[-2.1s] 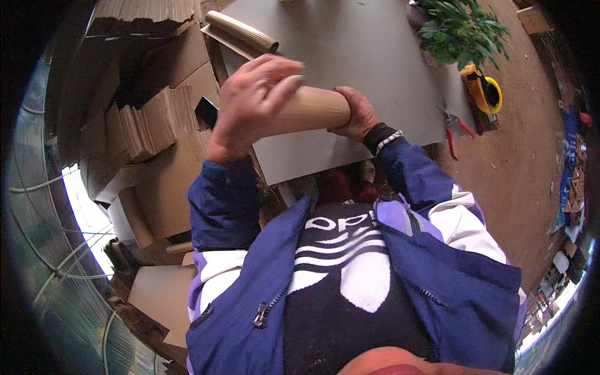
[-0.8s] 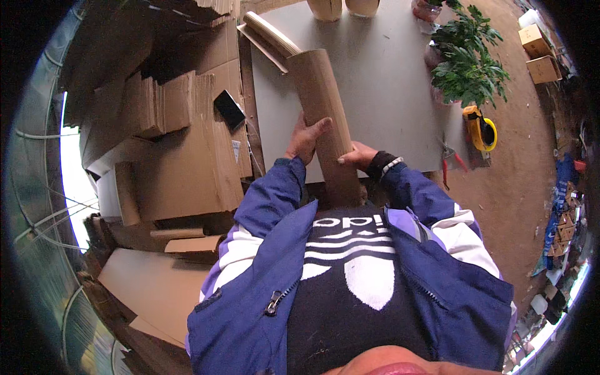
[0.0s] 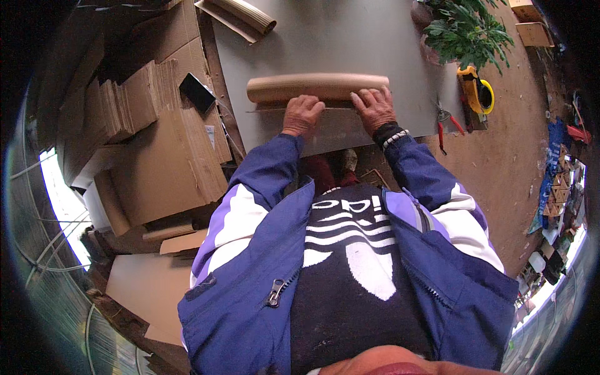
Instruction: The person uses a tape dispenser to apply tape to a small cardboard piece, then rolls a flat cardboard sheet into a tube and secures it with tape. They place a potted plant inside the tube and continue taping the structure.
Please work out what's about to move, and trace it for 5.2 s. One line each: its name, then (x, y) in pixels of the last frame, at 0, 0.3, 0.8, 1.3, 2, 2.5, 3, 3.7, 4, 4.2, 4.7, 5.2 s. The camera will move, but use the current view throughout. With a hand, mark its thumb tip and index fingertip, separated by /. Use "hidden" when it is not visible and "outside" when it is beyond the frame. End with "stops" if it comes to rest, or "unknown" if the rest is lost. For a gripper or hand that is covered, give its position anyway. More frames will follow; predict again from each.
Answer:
large corrugated cardboard sheet: (319, 89) (319, 89) (315, 74) (297, 59) (286, 50) (271, 20) (271, 20) (271, 20) (271, 20) (271, 20) (298, 110) (321, 125)
small corrugated cardboard sheet: (237, 17) (237, 17) (237, 17) (237, 17) (237, 4) (231, 8) (276, 66) (308, 89) (309, 80) (307, 75) (310, 65) (307, 61)
left hand: (319, 113)/(324, 105) (325, 124)/(327, 116) (308, 115)/(307, 104) (304, 115)/(302, 105) (244, 18)/(242, 17) (249, 33)/(246, 27) (317, 111)/(315, 93) (342, 135)/(338, 117) (340, 126)/(340, 117) (341, 124)/(342, 111) (335, 150)/(341, 137) (331, 94)/(333, 76)
right hand: (360, 109)/(353, 93) (354, 118)/(352, 113) (349, 108)/(350, 105) (347, 107)/(348, 100) (359, 127)/(359, 125) (337, 112)/(342, 99) (332, 91)/(327, 70) (357, 55)/(344, 45) (349, 38)/(343, 29) (345, 31)/(340, 24) (339, 19)/(337, 13) (339, 19)/(338, 13)

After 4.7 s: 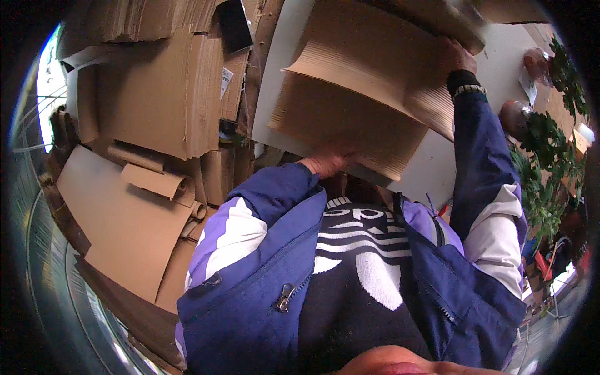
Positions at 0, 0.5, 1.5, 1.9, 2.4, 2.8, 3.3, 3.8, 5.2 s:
large corrugated cardboard sheet: (342, 127) (353, 150) stops
small corrugated cardboard sheet: (375, 64) (374, 57) (366, 62) (362, 77) (364, 78) (366, 63) (364, 77) (365, 82) (376, 80)
left hand: (345, 165)/(359, 157) (385, 130)/(402, 119) (344, 120)/(357, 109) (345, 119)/(352, 109) (345, 122)/(353, 113) (343, 123)/(350, 113) (340, 120)/(349, 113) (342, 116)/(355, 102) (341, 111)/(349, 84)
right hand: (439, 47)/(440, 38) (438, 46)/(442, 39) (434, 41)/(439, 36) (433, 42)/(437, 33) (432, 48)/(431, 34) (428, 50)/(431, 40) (427, 47)/(429, 39) (432, 94)/(450, 85) (484, 35)/(497, 54)

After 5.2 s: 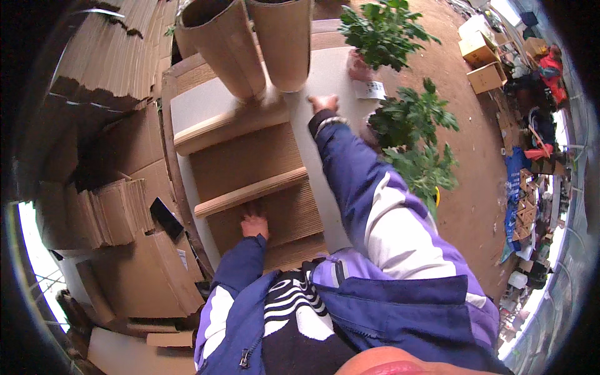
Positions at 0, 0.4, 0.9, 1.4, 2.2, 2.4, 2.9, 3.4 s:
leafy potted plant: (380, 39) (390, 47) (397, 42) (397, 62) (300, 194) (273, 212) (267, 205) (266, 216)
left hand: (267, 233)/(261, 212) (273, 240)/(265, 217) (270, 235)/(265, 222) (268, 223)/(267, 215) (271, 219)/(263, 204) (273, 232)/(262, 220) (273, 240)/(261, 233) (275, 240)/(262, 233)
right hand: (308, 99)/(330, 97) (357, 61)/(371, 54) (362, 56)/(364, 55) (358, 68)/(360, 68) (334, 213)/(324, 193) (316, 221)/(296, 199) (319, 217)/(302, 185) (316, 220)/(295, 193)

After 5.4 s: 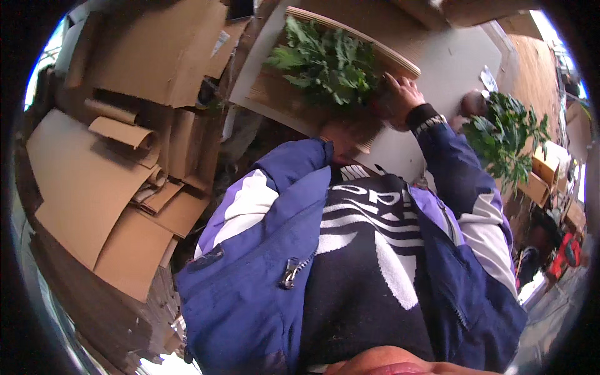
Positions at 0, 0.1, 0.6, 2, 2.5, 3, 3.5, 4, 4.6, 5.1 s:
small corrugated cardboard sheet: (314, 98) (314, 98) (354, 53) (337, 53) (348, 46) (355, 52) (356, 48) (374, 67) (381, 70) (381, 70)
leafy potted plant: (336, 70) (333, 68) (329, 73) (350, 89) (329, 74) (329, 71) (331, 69) (328, 79) stops
left hand: (351, 141)/(355, 132) (354, 143)/(357, 135) (367, 125)/(367, 122) (340, 68)/(327, 62) (367, 125)/(378, 111) (368, 116)/(377, 115) (373, 119)/(376, 117) (364, 158)/(370, 139) (355, 149)/(367, 124) (356, 150)/(370, 127)
right hand: (383, 110)/(386, 73) (382, 108)/(387, 73) (373, 105)/(380, 76) (381, 134)/(389, 98) (376, 122)/(382, 90) (380, 129)/(378, 84) (384, 130)/(380, 86) (386, 126)/(383, 85) stops

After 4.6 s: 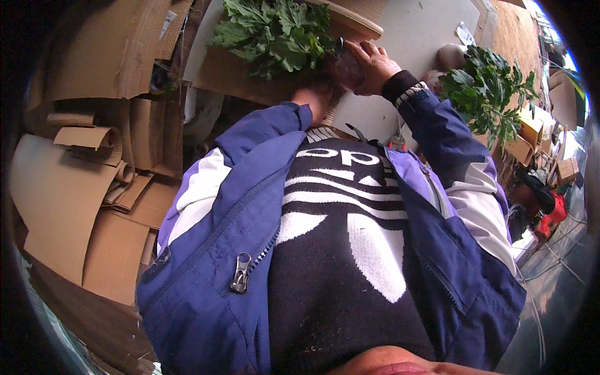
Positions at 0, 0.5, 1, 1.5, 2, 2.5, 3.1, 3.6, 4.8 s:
small corrugated cardboard sheet: (342, 26) (342, 26) (330, 21) (304, 9) (284, 23) (286, 6) (309, 18) (304, 17) (305, 11)
leafy potted plant: (286, 39) (286, 41) (287, 38) (283, 36) (293, 12) outside (380, 38) hidden hidden
left hand: (322, 111)/(333, 84) (324, 112)/(336, 87) (325, 104)/(328, 99) (334, 75)/(335, 74) (339, 44)/(346, 41) (346, 30)/(339, 25) (327, 13)/(313, 16) (317, 9)/(307, 3) outside/(293, 1)
right hand: (350, 82)/(346, 41) (352, 83)/(348, 44) (349, 80)/(345, 41) (346, 87)/(340, 39) (354, 69)/(376, 38) (351, 61)/(351, 39) (357, 57)/(361, 34) (358, 59)/(366, 24) (367, 51)/(370, 12)

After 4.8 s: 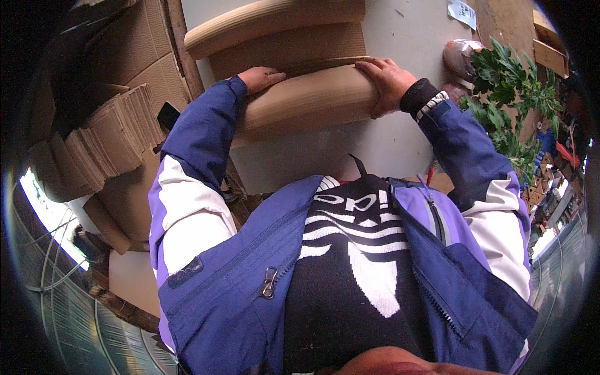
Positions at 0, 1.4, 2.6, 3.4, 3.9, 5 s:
large corrugated cardboard sheet: (281, 45) (281, 45) (293, 68) stops
small corrugated cardboard sheet: (302, 98) (299, 93) (303, 106) (301, 110) (303, 121) (298, 121)
left hand: (284, 79)/(282, 82) (342, 105)/(346, 79) (345, 136)/(357, 87) (350, 133)/(358, 90) (352, 142)/(365, 100) (347, 138)/(361, 103)
right hand: (377, 111)/(357, 62) (367, 98)/(355, 65) (365, 140)/(387, 101) (374, 136)/(392, 97) (370, 142)/(379, 104) (364, 137)/(365, 120)

